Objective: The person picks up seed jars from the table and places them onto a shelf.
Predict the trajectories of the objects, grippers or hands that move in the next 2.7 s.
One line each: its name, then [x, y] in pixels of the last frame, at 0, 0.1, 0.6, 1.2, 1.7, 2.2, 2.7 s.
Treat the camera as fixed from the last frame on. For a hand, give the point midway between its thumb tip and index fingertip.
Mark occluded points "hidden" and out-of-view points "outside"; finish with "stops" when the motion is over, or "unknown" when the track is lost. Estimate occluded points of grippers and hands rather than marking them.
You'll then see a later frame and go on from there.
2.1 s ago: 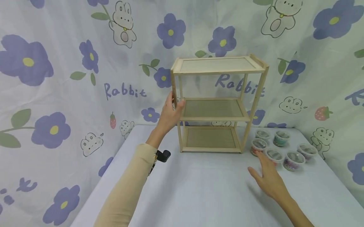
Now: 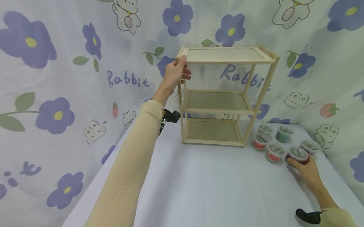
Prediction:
purple-labeled seed jar: [296, 157] [296, 157] [303, 158] [311, 140] [315, 109] [313, 71] [285, 37]
right hand: [293, 156] [293, 156] [299, 158] [308, 140] [308, 108] [306, 69] [278, 35]

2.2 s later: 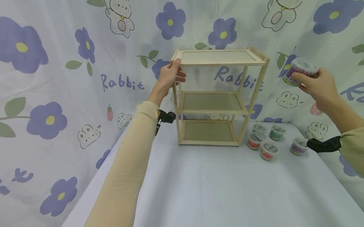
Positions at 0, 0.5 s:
purple-labeled seed jar: [300, 72] [273, 40]
right hand: [294, 70] [267, 38]

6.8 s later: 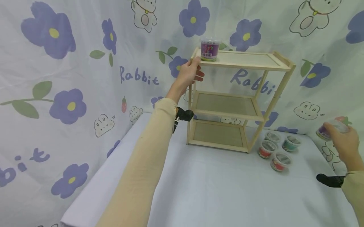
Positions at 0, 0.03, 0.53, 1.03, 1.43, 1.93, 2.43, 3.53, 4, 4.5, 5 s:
purple-labeled seed jar: [331, 130] [331, 129] [336, 84] [321, 43] [289, 41] [268, 50] stops
right hand: [336, 127] [337, 124] [340, 74] [319, 31] [287, 29] [267, 35] [268, 38] [323, 37] [358, 68] [346, 101] unknown

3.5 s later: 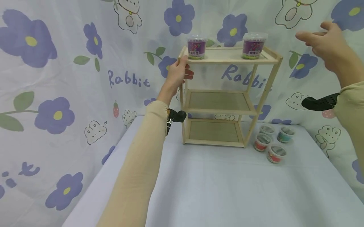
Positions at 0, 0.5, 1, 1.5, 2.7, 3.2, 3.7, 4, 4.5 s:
red-labeled seed jar: [276, 154] [276, 154] [276, 154] [276, 154] [277, 154] [277, 155] [276, 143] [268, 132] [241, 109]
right hand: [308, 28] [343, 57] [335, 90] unknown

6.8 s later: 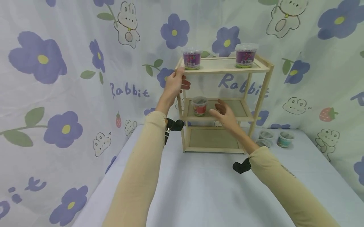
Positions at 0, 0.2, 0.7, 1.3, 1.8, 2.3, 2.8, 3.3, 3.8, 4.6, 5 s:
red-labeled seed jar: [263, 144] [263, 144] [263, 144] [263, 144] [263, 144] [259, 150] [261, 150] [268, 155] [262, 145] [238, 107] [235, 104]
right hand: [210, 105] [217, 108] [243, 119] [264, 135] [267, 143] [259, 145] [260, 146] [268, 151] [261, 140] [234, 101] [231, 96]

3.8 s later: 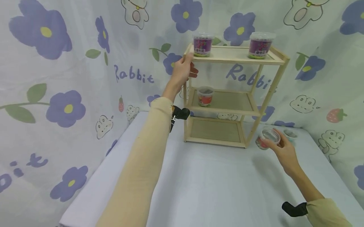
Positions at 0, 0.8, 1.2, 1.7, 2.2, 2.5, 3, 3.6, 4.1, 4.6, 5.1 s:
red-labeled seed jar: [267, 139] [247, 100] [243, 96] stops
right hand: [266, 135] [243, 93] [240, 88] [241, 90] [243, 89] [245, 89] [250, 100] [277, 122] [277, 131] [269, 131] [268, 129]

